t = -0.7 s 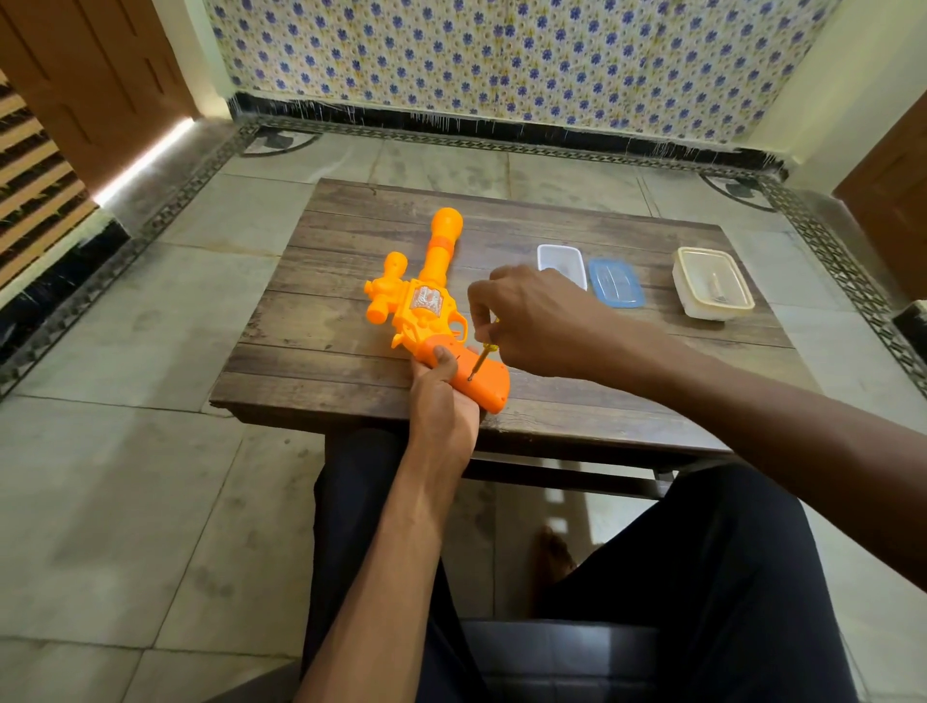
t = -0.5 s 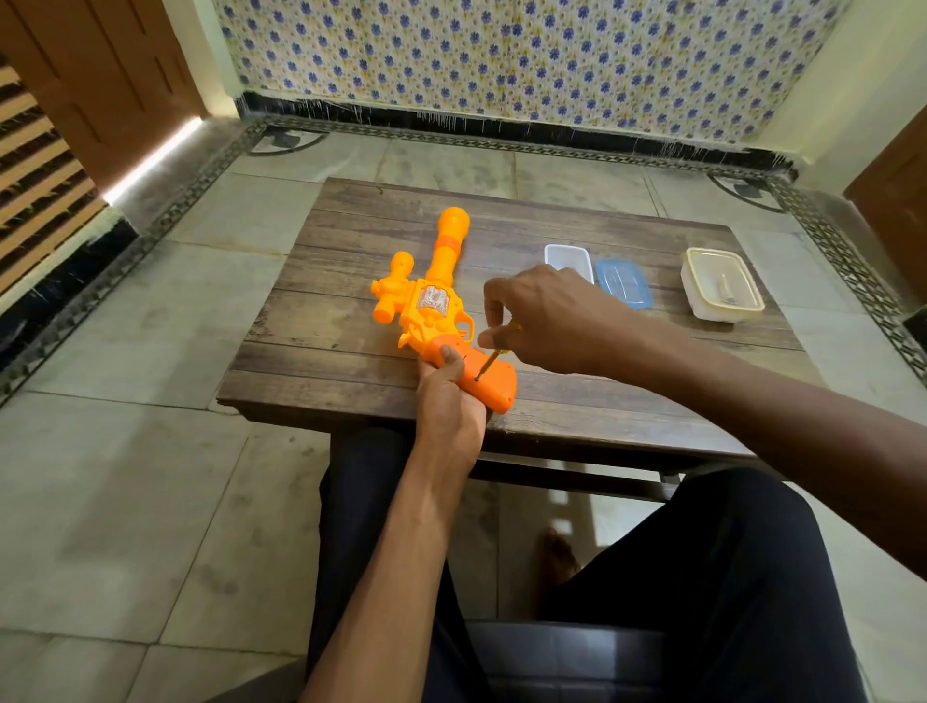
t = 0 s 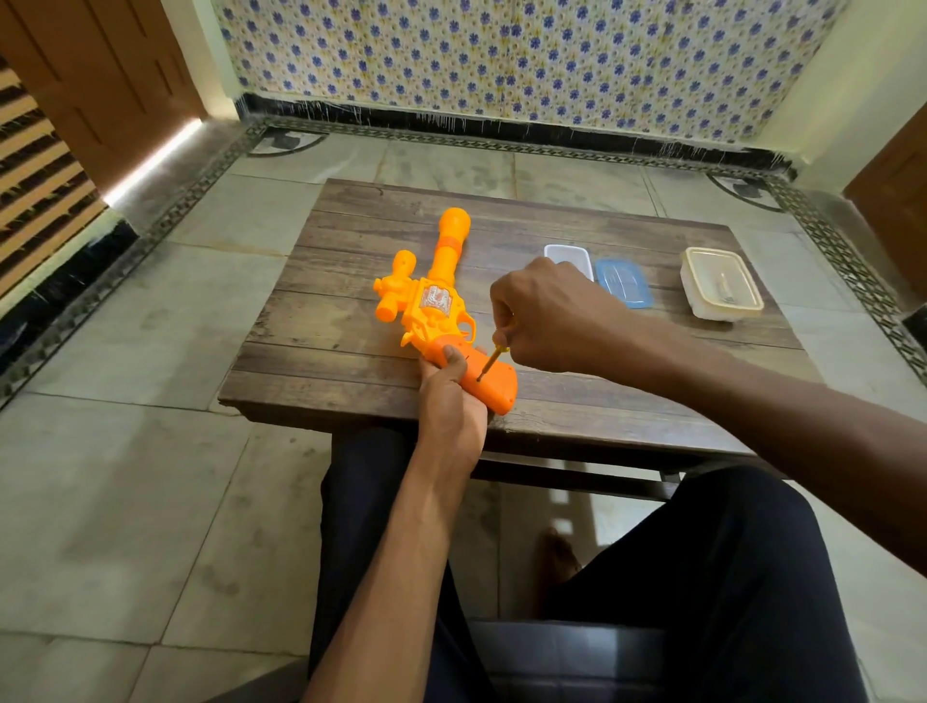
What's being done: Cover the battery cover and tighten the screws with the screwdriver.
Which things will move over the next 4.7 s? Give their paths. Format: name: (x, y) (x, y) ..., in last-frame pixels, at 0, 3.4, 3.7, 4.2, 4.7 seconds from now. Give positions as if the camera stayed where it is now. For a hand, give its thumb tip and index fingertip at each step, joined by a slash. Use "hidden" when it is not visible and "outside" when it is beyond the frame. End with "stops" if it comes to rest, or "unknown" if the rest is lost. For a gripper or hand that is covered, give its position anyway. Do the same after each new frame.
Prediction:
yellow screwdriver: (497, 352) (491, 375) (535, 334) (528, 362) (514, 357)
left hand: (453, 346)/(440, 333) (450, 348)/(428, 339) (453, 349)/(436, 339) (471, 352)/(440, 338) (471, 352)/(445, 355)
right hand: (501, 327)/(510, 321) (497, 352)/(507, 345) (546, 319)/(547, 339) (491, 397)/(511, 369) (485, 387)/(502, 372)

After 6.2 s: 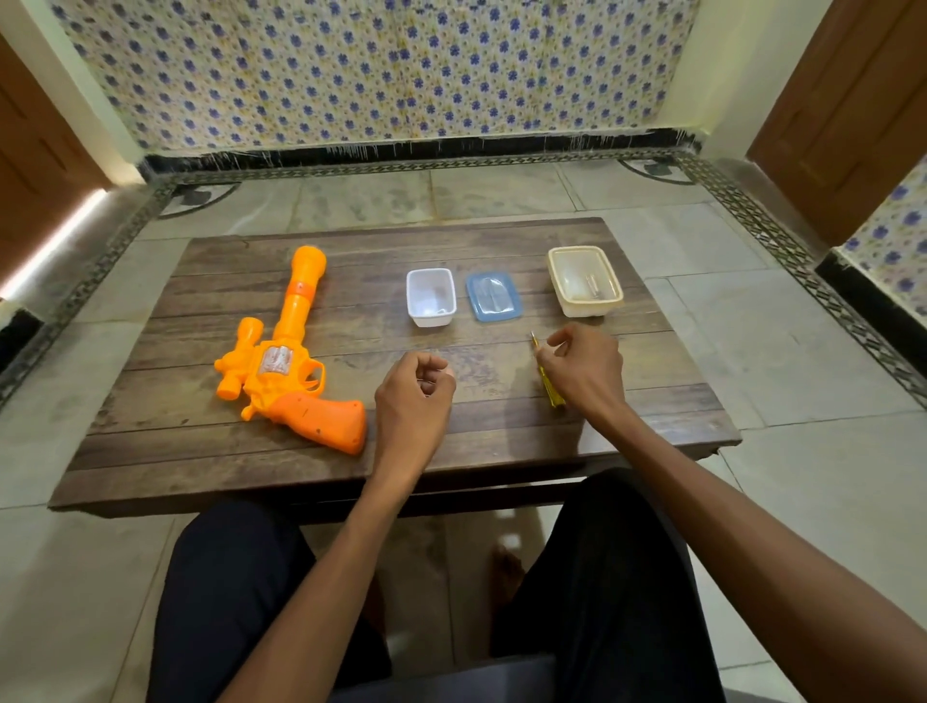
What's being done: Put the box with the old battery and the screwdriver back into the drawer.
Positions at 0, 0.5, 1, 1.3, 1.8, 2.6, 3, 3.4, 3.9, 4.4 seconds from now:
small white plastic container: (430, 296) (430, 296) (438, 304) (444, 329) (457, 343) (464, 347) (466, 348) (452, 347) (453, 351) (466, 335)
blue plastic lid: (492, 296) (479, 291) (475, 281) (462, 299) (454, 327) (459, 335) (464, 339) (450, 341) (453, 347) (465, 331)
left hand: (444, 369)/(444, 366) (411, 300)/(391, 301) (414, 320)/(417, 314) (432, 344)/(434, 326) (413, 333)/(431, 340) (447, 343)/(429, 301) (445, 334)/(431, 307) (419, 329)/(422, 316) (426, 323)/(424, 306) (442, 333)/(435, 312)
right hand: (537, 342)/(550, 341) (482, 290)/(502, 275) (478, 293)/(476, 273) (446, 305)/(462, 299) (448, 326)/(468, 290) (488, 337)/(480, 314) (486, 346)/(484, 317) (483, 359)/(473, 310) (466, 321)/(474, 321) (480, 278)/(468, 308)

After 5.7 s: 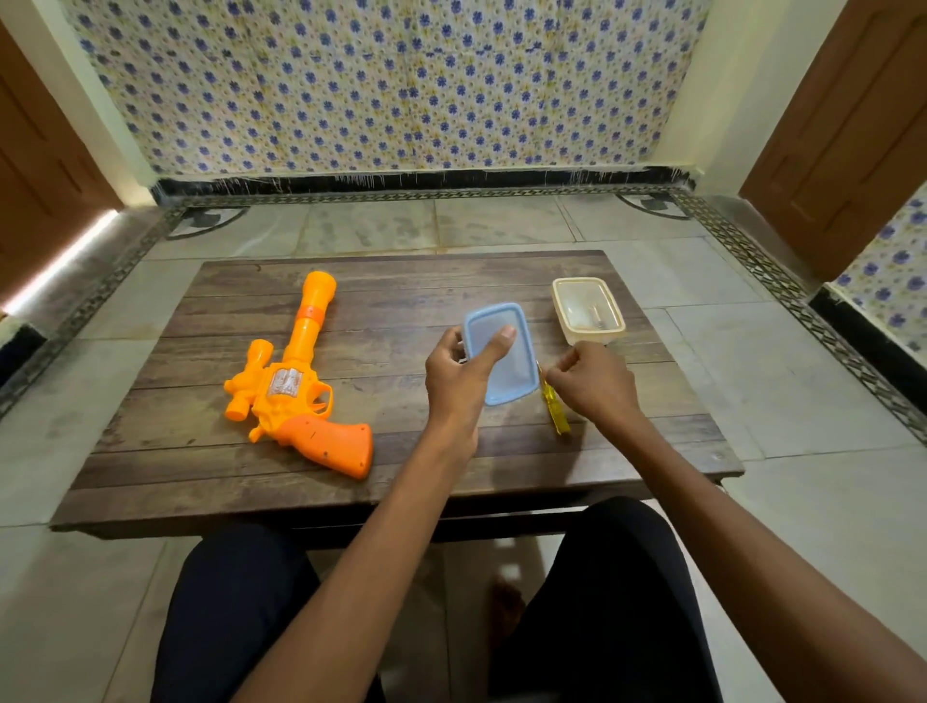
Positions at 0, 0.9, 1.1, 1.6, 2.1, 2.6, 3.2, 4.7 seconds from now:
yellow screwdriver: (552, 401) (638, 308) (625, 361) (514, 270) (486, 173) outside outside hidden
small white plastic container: (501, 358) (521, 320) (501, 326) (413, 235) (367, 118) outside outside hidden
blue plastic lid: (501, 354) (521, 317) (501, 323) (413, 233) (366, 113) outside outside hidden
cream box with batteries: (587, 310) (586, 309) (584, 322) (470, 232) (439, 119) outside outside hidden
left hand: (513, 330)/(493, 334) (535, 295)/(525, 298) (514, 300)/(506, 304) (424, 209)/(414, 219) (374, 85)/(373, 95) outside outside unknown
right hand: (544, 367)/(561, 374) (585, 314)/(625, 324) (581, 332)/(594, 338) (475, 249)/(477, 263) (445, 131)/(447, 160) outside outside unknown

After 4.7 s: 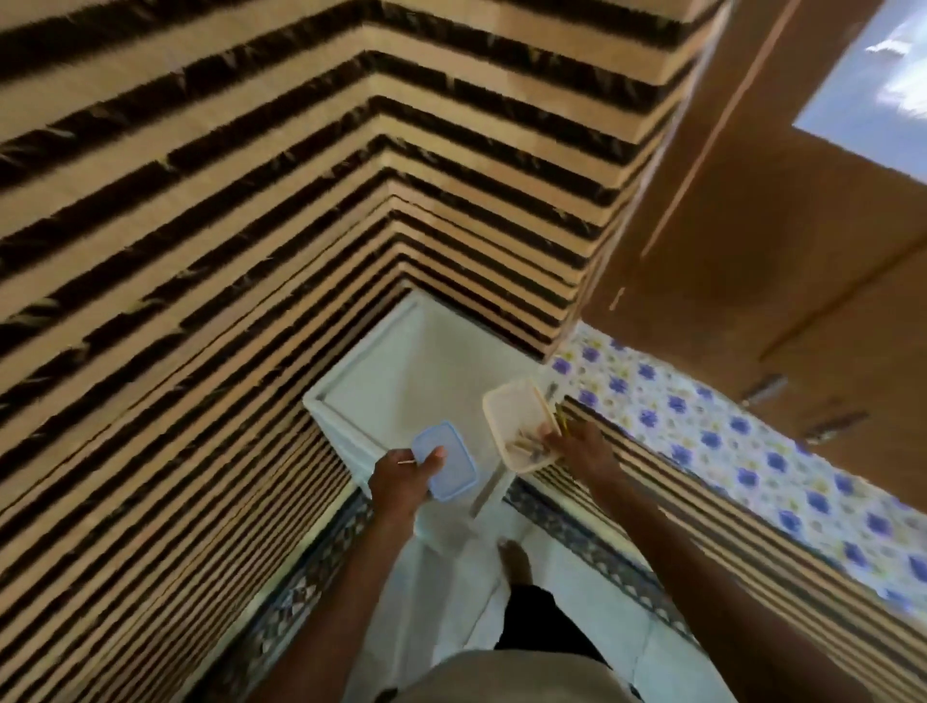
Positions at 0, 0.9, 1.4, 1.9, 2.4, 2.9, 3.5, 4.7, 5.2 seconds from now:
yellow screwdriver: (559, 420) (511, 378) (501, 367) (512, 381) stops
small white plastic container: (445, 462) (459, 438) (459, 440) (459, 439) (459, 439) (459, 439) (459, 439) (460, 440) (500, 461)
blue plastic lid: (445, 459) (458, 435) (457, 437) (457, 437) (457, 437) (457, 437) (457, 437) (458, 437) (498, 459)
cream box with batteries: (521, 425) (486, 391) (487, 392) (487, 392) (487, 392) (487, 392) (487, 392) (488, 392) (526, 410)
white drawer flap with orange handle: hidden hidden hidden (527, 471) (527, 471) (528, 476) (578, 489) (531, 456) (531, 456)
left hand: (447, 447)/(432, 468) (454, 430)/(445, 451) (445, 436)/(428, 453) (501, 491)/(495, 483) (506, 526)/(493, 498) (509, 535)/(493, 500) (513, 534)/(501, 498) (475, 457)/(460, 469) (517, 480)/(489, 482)
right hand: (547, 431)/(544, 447) (501, 389)/(514, 397) (504, 368)/(508, 372) (558, 396)/(551, 397) (553, 500)/(535, 491) (566, 517)/(540, 504) (627, 530)/(598, 520) (510, 393)/(521, 388) (554, 413)/(552, 406)

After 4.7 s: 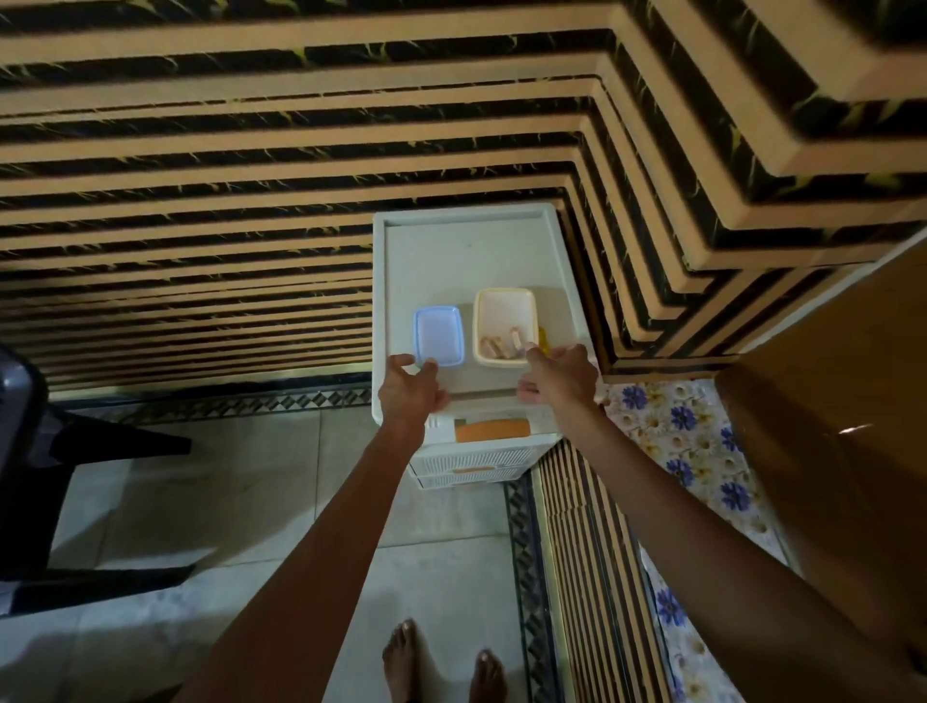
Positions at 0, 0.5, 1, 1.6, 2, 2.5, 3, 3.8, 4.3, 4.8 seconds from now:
yellow screwdriver: (543, 338) (543, 338) (543, 338) (543, 338) (543, 338) (543, 338) (543, 338) (540, 338) (571, 494) (527, 439)
small white plastic container: (439, 339) (440, 377) (435, 545) (432, 454) (430, 420) (431, 413) (430, 428) hidden hidden hidden
blue plastic lid: (439, 335) (440, 374) (434, 542) (432, 452) (430, 419) (431, 410) (430, 425) hidden hidden hidden
cream box with batteries: (505, 326) (515, 364) (516, 536) (487, 451) (477, 420) (473, 418) (486, 432) stops
left hand: (432, 361)/(416, 362) (432, 403)/(415, 386) (430, 582)/(410, 557) (435, 477)/(423, 467) (435, 441)/(427, 441) (428, 425)/(422, 426) (431, 448)/(433, 446) (489, 404)/(501, 398) (468, 433)/(490, 400) (469, 434)/(491, 403)
right hand: (524, 344)/(546, 356) (541, 395)/(551, 391) (556, 562)/(563, 555) (508, 469)/(514, 465) (498, 434)/(503, 429) (493, 432)/(496, 425) (504, 447)/(504, 441) (541, 358)/(553, 364) (577, 527)/(576, 529) (530, 450)/(529, 465)

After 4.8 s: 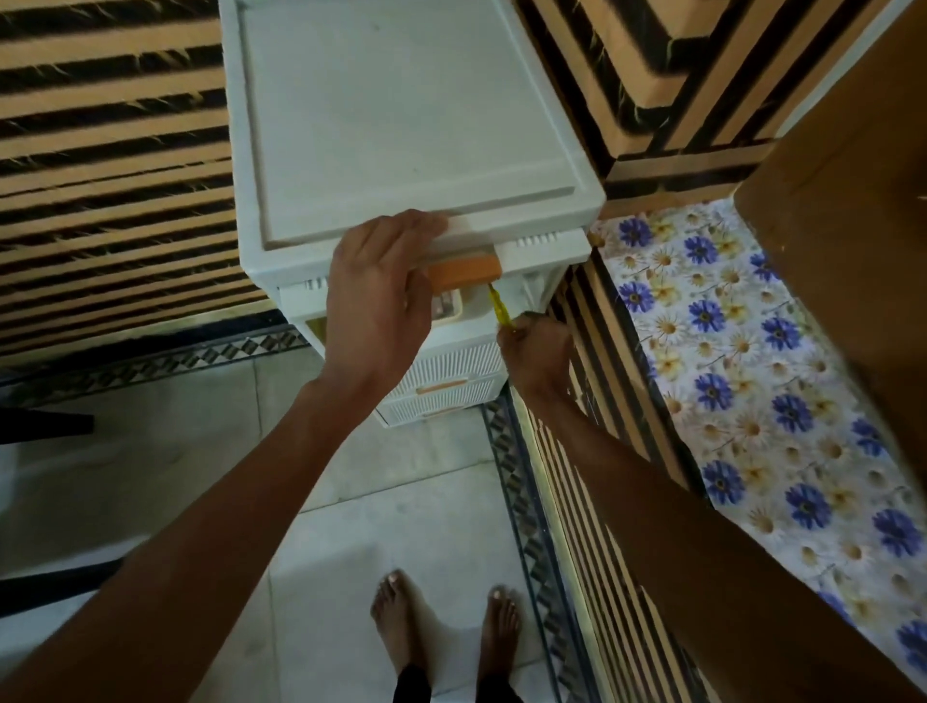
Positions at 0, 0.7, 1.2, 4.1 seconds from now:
yellow screwdriver: (501, 312) (487, 294) hidden hidden
white drawer flap with orange handle: (458, 270) (458, 270) (453, 272) (441, 316)
left hand: (410, 282)/(438, 226) (406, 282)/(431, 232) (413, 311)/(423, 273) unknown
right hand: (507, 324)/(507, 345) (505, 306)/(509, 332) (538, 237)/(509, 210) (507, 323)/(510, 317)

